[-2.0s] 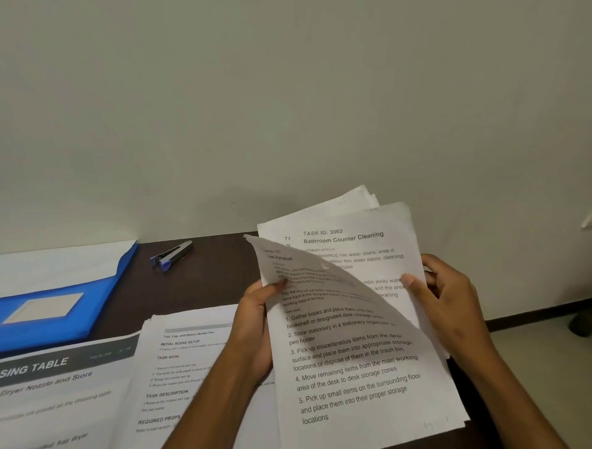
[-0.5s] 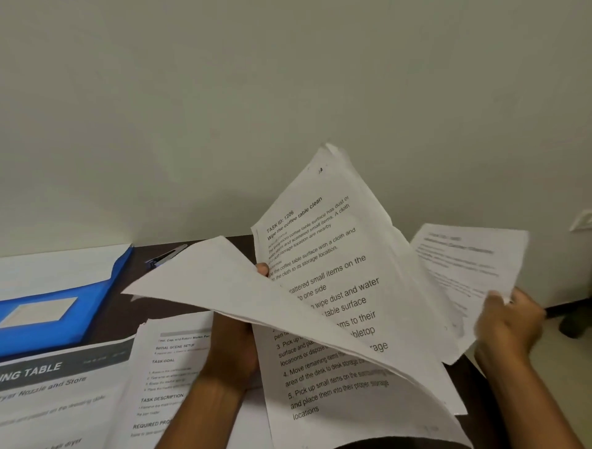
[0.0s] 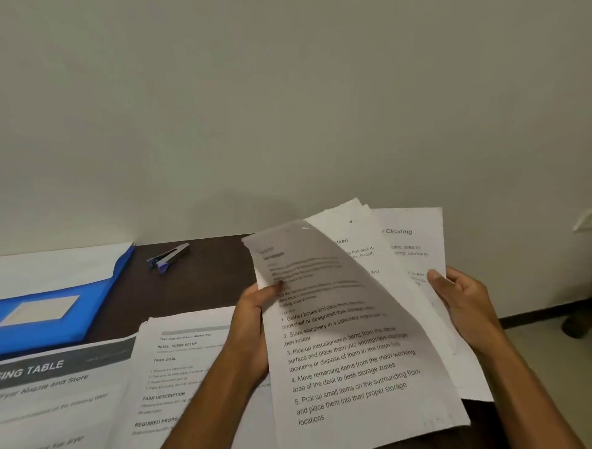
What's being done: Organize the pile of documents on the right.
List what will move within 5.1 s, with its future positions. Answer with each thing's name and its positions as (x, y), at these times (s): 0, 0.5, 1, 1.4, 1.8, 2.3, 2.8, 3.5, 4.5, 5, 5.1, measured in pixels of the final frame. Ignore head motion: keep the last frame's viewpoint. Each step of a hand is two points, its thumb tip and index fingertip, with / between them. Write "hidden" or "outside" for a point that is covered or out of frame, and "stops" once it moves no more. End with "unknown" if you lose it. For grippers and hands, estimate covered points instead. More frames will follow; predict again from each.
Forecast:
stack of printed documents: (352, 338) (356, 338) (354, 327) (353, 327) (354, 327) (354, 326) (345, 345) (346, 334) (345, 328) (346, 353) (346, 345)
Wipe the coffee table sheet: (365, 255) (360, 297) (354, 272) (349, 271) (350, 272) (349, 276) (359, 271) (367, 256) (396, 240) (369, 272) (407, 253)
left hand: (288, 288)/(299, 275) (294, 292)/(306, 293) (289, 283)/(296, 272) (288, 288)/(301, 275) (287, 288)/(301, 276) (287, 290)/(302, 279) (287, 289)/(301, 279) (285, 284)/(297, 276) (288, 296)/(295, 279) (287, 284)/(304, 283) (287, 290)/(300, 275)
right hand: (431, 274)/(419, 269) (419, 258)/(396, 273) (401, 282)/(389, 264) (392, 288)/(378, 267) (388, 289)/(376, 276) (391, 287)/(389, 268) (401, 277)/(392, 262) (400, 277)/(403, 249) (403, 278)/(398, 265) (412, 273)/(409, 270) (445, 266)/(445, 268)

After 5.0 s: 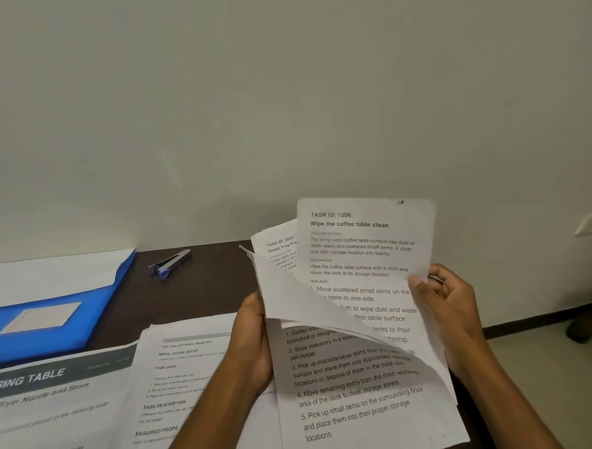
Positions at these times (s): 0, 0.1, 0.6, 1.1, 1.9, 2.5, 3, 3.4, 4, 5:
stack of printed documents: (347, 361) (347, 352) (349, 326) (356, 332) (358, 340) (360, 337) (354, 335) (352, 336) (351, 333) (339, 340)
Wipe the coffee table sheet: (370, 278) (408, 259) (485, 265) (407, 239) hidden hidden hidden hidden hidden hidden
left hand: (287, 291)/(304, 290) (288, 297)/(301, 281) (279, 293)/(293, 298) (298, 296)/(312, 285) (300, 302)/(310, 288) (299, 301)/(307, 285) (295, 297)/(304, 285) (292, 294)/(299, 281) (284, 288)/(294, 279) (287, 301)/(299, 300)
right hand: (413, 279)/(410, 277) (446, 272)/(445, 274) (513, 298)/(511, 290) (417, 273)/(402, 269) (407, 283)/(408, 260) (404, 284)/(411, 271) (416, 276)/(405, 270) (418, 277)/(407, 288) (408, 279)/(382, 294) (393, 288)/(402, 256)

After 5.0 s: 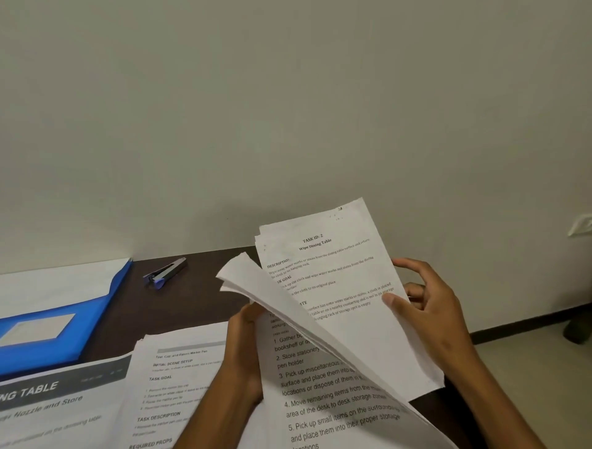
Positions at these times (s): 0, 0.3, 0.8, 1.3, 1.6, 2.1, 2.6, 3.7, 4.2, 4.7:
stack of printed documents: (333, 347) (335, 341) (329, 343) (334, 328) (338, 336) (342, 339) (337, 348) hidden hidden hidden
Wipe Dining Table sheet: (347, 287) (359, 267) (417, 255) (451, 267) (403, 252) hidden hidden hidden hidden hidden
Replace Shoelaces sheet: hidden hidden (315, 237) (343, 273) (352, 294) (361, 302) (365, 283) hidden hidden hidden
left hand: (281, 309)/(293, 308) (279, 295)/(293, 293) (270, 292)/(286, 288) (270, 293)/(281, 289) (279, 297)/(294, 291) (284, 299)/(294, 294) (283, 295)/(297, 296) unknown
right hand: (387, 294)/(395, 262) (397, 285)/(399, 268) (465, 268)/(465, 274) (488, 285)/(481, 284) (424, 278)/(408, 278) (418, 269)/(395, 281) (411, 284)/(403, 275) unknown

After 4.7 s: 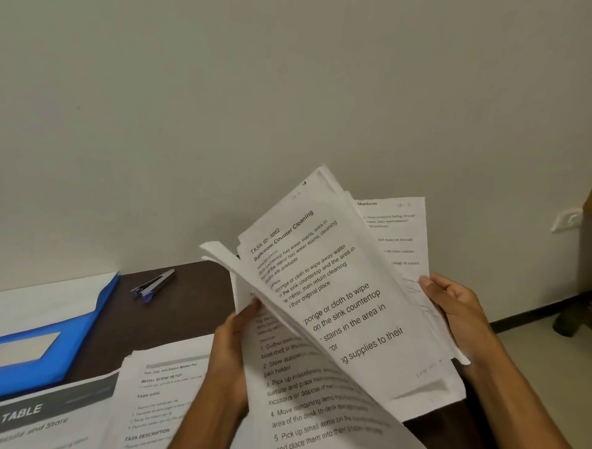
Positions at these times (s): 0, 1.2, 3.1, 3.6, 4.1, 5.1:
Bathroom Counter Cleaning sheet: hidden (354, 293) hidden (400, 266) hidden hidden
Wipe the coffee table sheet: hidden hidden hidden (335, 285) (348, 299) (379, 258)

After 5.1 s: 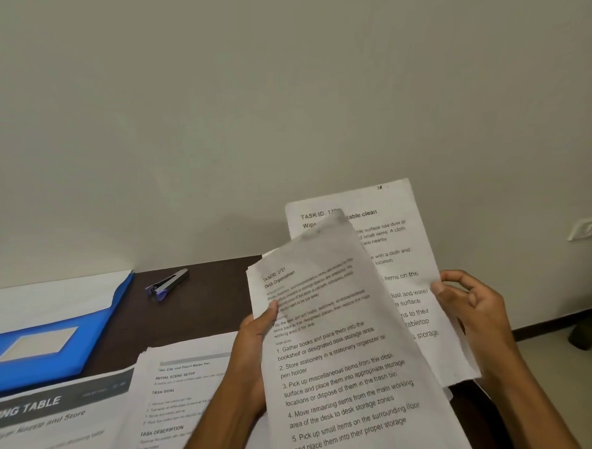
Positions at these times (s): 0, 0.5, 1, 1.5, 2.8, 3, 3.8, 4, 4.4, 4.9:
stack of printed documents: (338, 343) (340, 343) (339, 345) (342, 350) (351, 343) (351, 347) (344, 342) (340, 341) (334, 337) (330, 335)
left hand: (282, 305)/(296, 304) (281, 305)/(297, 300) (280, 303)/(294, 300) (281, 303)/(297, 303) (284, 299)/(305, 307) (278, 295)/(309, 297) (291, 310)/(300, 304) (286, 309)/(300, 302) (272, 303)/(287, 296) (274, 303)/(288, 294)
right hand: (434, 286)/(432, 282) (400, 322)/(385, 309) (398, 292)/(374, 303) (384, 305)/(363, 308) (388, 300)/(379, 293) (385, 303)/(374, 290) (379, 296)/(365, 315) (417, 273)/(396, 293) (379, 303)/(374, 298) (386, 303)/(385, 286)

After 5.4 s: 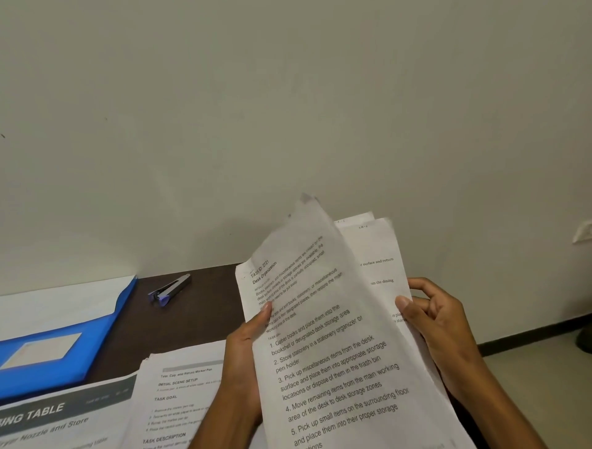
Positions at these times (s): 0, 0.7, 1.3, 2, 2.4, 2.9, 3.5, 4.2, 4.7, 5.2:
stack of printed documents: (333, 338) (327, 338) (332, 336) (337, 338) (337, 340) (339, 338) (333, 335) (339, 341) (351, 346) (347, 345)
Bathroom Counter Cleaning sheet: hidden hidden hidden hidden hidden hidden hidden (393, 288) (415, 313) (407, 293)
Wipe Dining Table sheet: (384, 273) (492, 284) (426, 296) hidden hidden hidden hidden hidden hidden hidden
Replace Shoelaces sheet: hidden (356, 259) (379, 281) (395, 289) (386, 286) (392, 280) (472, 280) (426, 286) hidden hidden
left hand: (278, 309)/(292, 300) (271, 306)/(286, 296) (280, 307)/(300, 300) (286, 309)/(303, 301) (288, 312)/(302, 304) (288, 311)/(305, 304) (281, 307)/(294, 297) (289, 311)/(304, 306) (299, 318)/(315, 314) (296, 316)/(312, 312)
right hand: (399, 298)/(394, 286) (553, 324)/(542, 318) (434, 290)/(421, 282) (415, 287)/(393, 295) (407, 279)/(406, 317) (397, 305)/(393, 286) (528, 302)/(511, 296) (433, 285)/(415, 284) (417, 289)/(402, 301) (402, 296)/(397, 300)

